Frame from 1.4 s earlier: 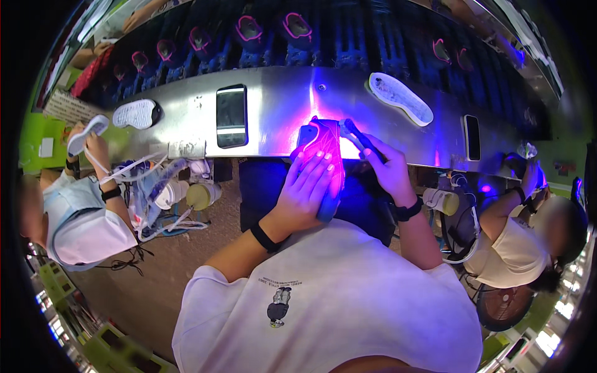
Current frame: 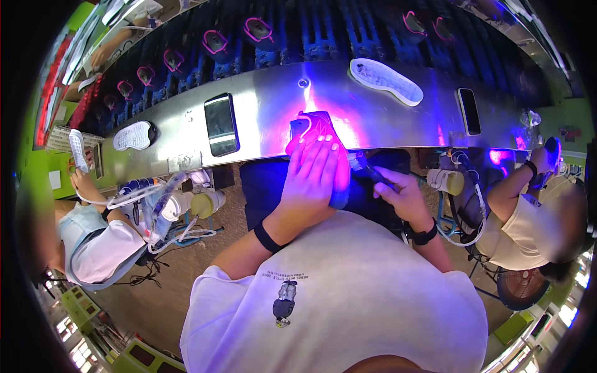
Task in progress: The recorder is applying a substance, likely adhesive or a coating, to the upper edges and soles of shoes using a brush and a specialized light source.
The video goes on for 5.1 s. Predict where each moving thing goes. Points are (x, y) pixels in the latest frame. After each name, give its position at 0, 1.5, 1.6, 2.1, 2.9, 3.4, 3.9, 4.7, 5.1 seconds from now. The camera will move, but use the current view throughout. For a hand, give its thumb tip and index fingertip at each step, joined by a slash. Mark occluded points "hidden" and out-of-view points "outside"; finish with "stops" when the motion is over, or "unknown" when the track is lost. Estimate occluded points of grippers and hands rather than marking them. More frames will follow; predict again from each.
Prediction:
black-handled glue brush: (373, 173) (386, 125) (387, 117) (403, 125) (385, 130) (410, 170) (418, 159) (403, 113) (397, 128)
dark shoe with pink laces: (323, 154) (341, 106) (338, 111) (354, 146) (350, 147) (350, 135) (346, 132) (339, 126) (335, 129)
left hand: (337, 185)/(334, 145) (320, 137)/(321, 85) (322, 147)/(320, 93) (356, 187)/(355, 136) (341, 148)/(334, 127) (346, 131)/(331, 109) (336, 118)/(338, 116) (303, 122)/(336, 138) (318, 134)/(351, 151)
right hand: (375, 187)/(370, 167) (388, 139)/(384, 120) (391, 133)/(387, 114) (405, 140)/(400, 117) (388, 147)/(384, 129) (411, 181)/(404, 164) (420, 174)/(416, 154) (412, 128)/(402, 102) (396, 140)/(391, 116)

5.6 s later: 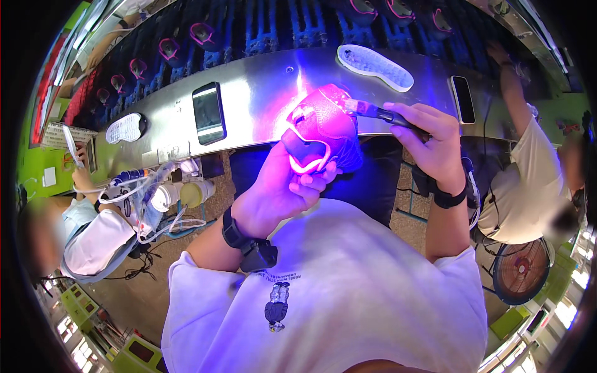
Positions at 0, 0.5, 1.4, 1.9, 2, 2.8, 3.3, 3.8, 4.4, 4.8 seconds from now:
black-handled glue brush: (387, 116) (376, 126) (404, 142) (395, 144) (399, 131) (396, 91) (393, 90) (392, 93) (391, 92) (378, 99)
dark shoe with pink laces: (322, 129) (319, 136) (311, 113) (325, 112) (324, 98) hidden hidden hidden hidden (242, 21)
dark shoe with pink laces: (363, 7) (363, 7) (363, 7) (363, 7) (363, 7) (363, 7) (363, 7) outside (389, 9) (299, 76)
left hand: (301, 128)/(340, 146) (282, 117)/(324, 127) (295, 120)/(323, 111) (309, 110)/(340, 100) (300, 98)/(326, 69) outside outside outside (332, 1)/(330, 4) (296, 99)/(279, 71)
right hand: (394, 130)/(387, 104) (373, 135)/(372, 115) (410, 161)/(413, 131) (399, 158)/(396, 137) (400, 146)/(397, 129) (391, 109)/(393, 96) (388, 108)/(390, 95) (387, 107)/(393, 94) (386, 105)/(391, 94) (375, 116)/(378, 99)

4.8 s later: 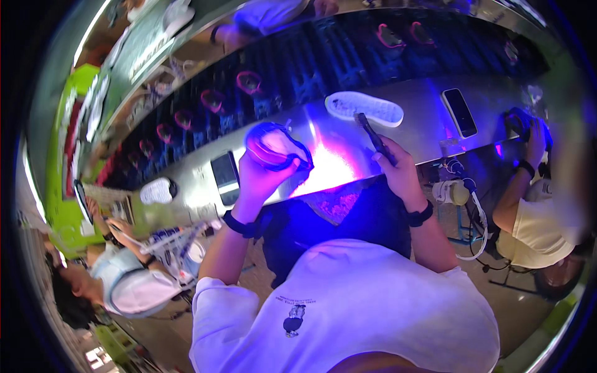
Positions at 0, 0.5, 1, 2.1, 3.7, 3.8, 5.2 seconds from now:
black-handled glue brush: (375, 138) (333, 166) (337, 186) (357, 206) (359, 158) (357, 159) (360, 167)
dark shoe with pink laces: (279, 149) (289, 208) (292, 208) (300, 204) (294, 152) (292, 154) (320, 198)
left hand: (296, 158)/(277, 135) (315, 228)/(293, 202) (309, 231)/(297, 207) (328, 223)/(309, 193) (302, 180)/(286, 132) (301, 183)/(284, 135) (322, 202)/(324, 182)
right hand: (375, 156)/(375, 138) (340, 179)/(338, 163) (338, 199)/(337, 188) (360, 218)/(355, 201) (360, 170)/(357, 153) (360, 171)/(357, 153) (363, 183)/(359, 165)

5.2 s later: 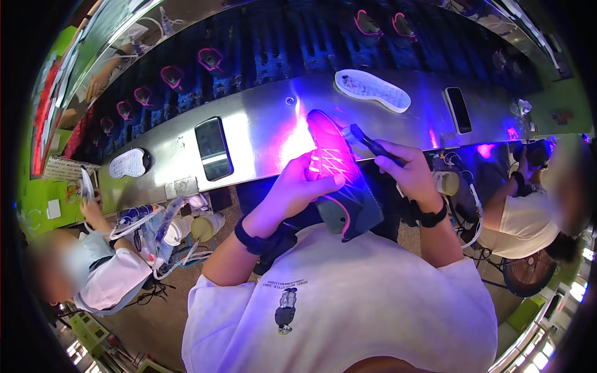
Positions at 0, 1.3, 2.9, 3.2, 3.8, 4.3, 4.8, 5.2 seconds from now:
black-handled glue brush: (373, 146) (400, 164) (384, 169) (355, 119) (402, 109) (399, 112) stops
dark shoe with pink laces: (340, 173) (315, 170) (311, 179) (305, 164) (243, 58) hidden hidden hidden
left hand: (341, 178)/(337, 157) (300, 150)/(314, 146) (299, 163)/(343, 178) (301, 161)/(312, 128) (251, 50)/(240, 52) (300, 10)/(300, 1) (294, 16)/(282, 25) (327, 15)/(318, 2)
right hand: (376, 162)/(371, 144) (404, 180)/(399, 157) (380, 176)/(372, 155) (358, 141)/(358, 116) (398, 128)/(399, 113) (396, 131)/(398, 116) stops

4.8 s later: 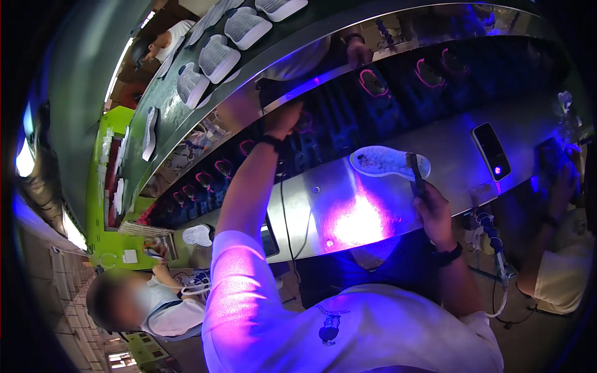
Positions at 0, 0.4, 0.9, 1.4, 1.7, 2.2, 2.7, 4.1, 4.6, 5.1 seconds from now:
black-handled glue brush: (418, 177) (417, 177) (418, 178) (378, 222) (363, 230) (370, 242) (379, 257) (403, 242) (382, 220) (388, 228)
dark shoe with pink laces: (304, 123) (317, 123) (335, 124) (319, 250) (332, 263) (334, 262) (337, 261) (353, 227) (336, 217) (350, 251)
left hand: (302, 102)/(297, 112) (333, 89)/(322, 77) (327, 122)/(333, 120) (336, 264)/(313, 237) (347, 286)/(324, 266) (338, 288)/(331, 267) (345, 286)/(335, 263) (367, 241)/(339, 206) (330, 246)/(311, 202) (350, 285)/(340, 228)
right hand: (416, 200)/(417, 182) (417, 199)/(419, 181) (415, 199)/(417, 182) (382, 232)/(380, 214) (369, 240)/(366, 224) (374, 251)/(372, 236) (381, 270)/(380, 253) (406, 257)/(403, 237) (387, 234)/(385, 214) (394, 242)/(388, 219)

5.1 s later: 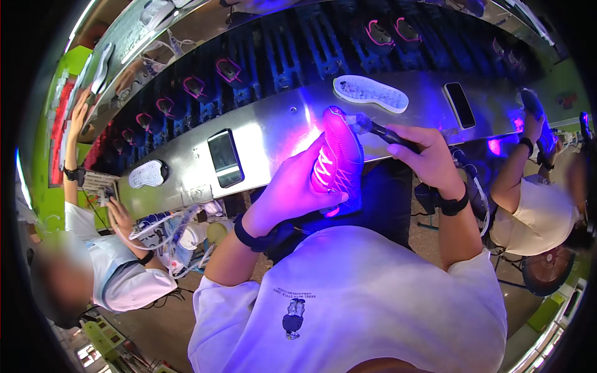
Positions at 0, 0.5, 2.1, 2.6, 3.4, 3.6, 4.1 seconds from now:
black-handled glue brush: (384, 134) (382, 159) (396, 153) (382, 144) (391, 140) (386, 145) (395, 169)
dark shoe with pink laces: (340, 162) (342, 173) (326, 161) (326, 161) (327, 147) (317, 144) (321, 143)
left hand: (344, 197)/(334, 132) (342, 183)/(339, 154) (303, 171)/(312, 148) (310, 161)/(355, 186) (311, 145)/(313, 131) (302, 139)/(301, 122) (315, 140)/(312, 122)
right hand: (390, 149)/(384, 126) (384, 176)/(378, 158) (406, 170)/(397, 146) (385, 159)/(376, 137) (394, 155)/(390, 136) (392, 157)/(385, 134) (401, 180)/(395, 159)

